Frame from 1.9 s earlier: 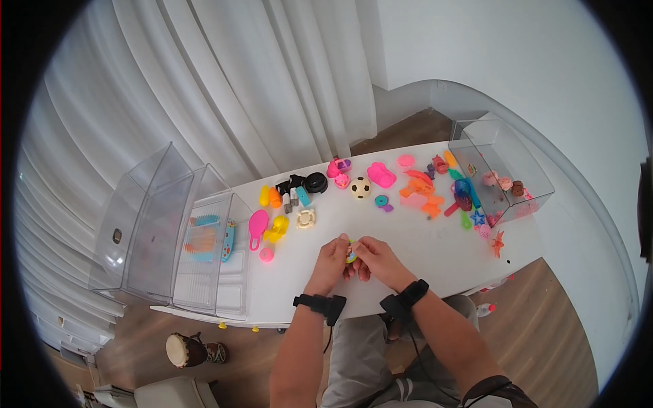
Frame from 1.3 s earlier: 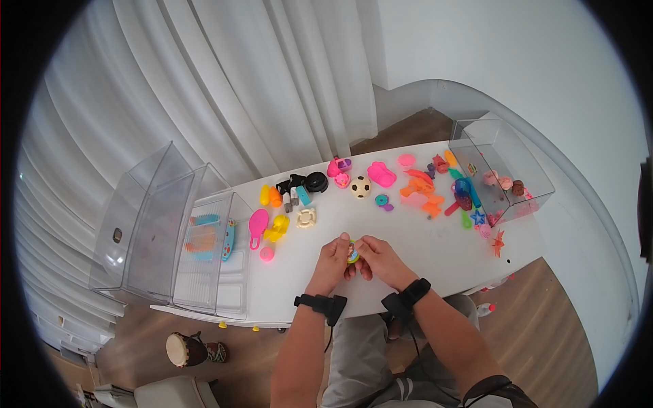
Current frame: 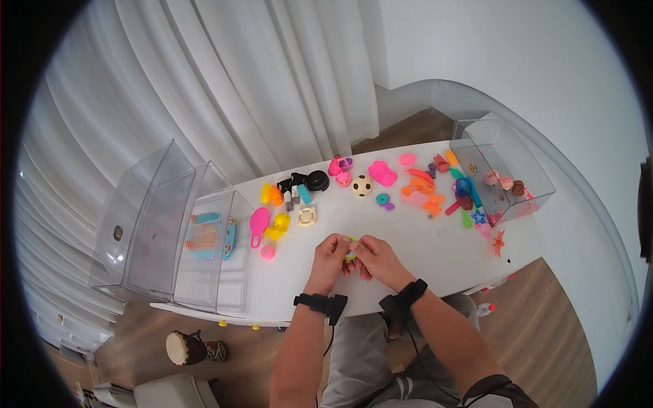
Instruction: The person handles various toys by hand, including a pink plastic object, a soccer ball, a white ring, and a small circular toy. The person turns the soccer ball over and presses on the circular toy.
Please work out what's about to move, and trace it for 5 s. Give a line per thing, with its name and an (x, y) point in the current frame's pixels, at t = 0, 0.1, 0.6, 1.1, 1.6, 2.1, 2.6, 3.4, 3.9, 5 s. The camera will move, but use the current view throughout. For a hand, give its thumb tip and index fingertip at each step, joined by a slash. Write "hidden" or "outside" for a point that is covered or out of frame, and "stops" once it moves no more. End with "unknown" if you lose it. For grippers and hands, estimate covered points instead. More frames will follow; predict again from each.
right hand: (355, 244)/(358, 256) (352, 246)/(358, 258) (349, 249)/(357, 261) (350, 242)/(357, 257) (349, 245)/(354, 256) (350, 243)/(356, 254) (356, 240)/(358, 252) (359, 240)/(359, 252) (358, 240)/(357, 252) (348, 259)/(354, 231)

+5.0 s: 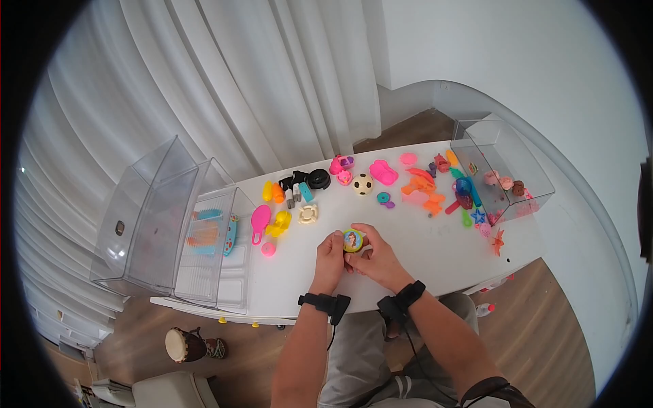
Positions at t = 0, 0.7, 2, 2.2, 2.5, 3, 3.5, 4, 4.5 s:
right hand: (349, 256)/(354, 228) (347, 258)/(352, 232) (347, 259)/(352, 235) (347, 261)/(351, 237) (348, 262)/(350, 237) (350, 258)/(352, 233) (359, 243)/(358, 251) (359, 240)/(356, 252) (364, 235)/(357, 247)

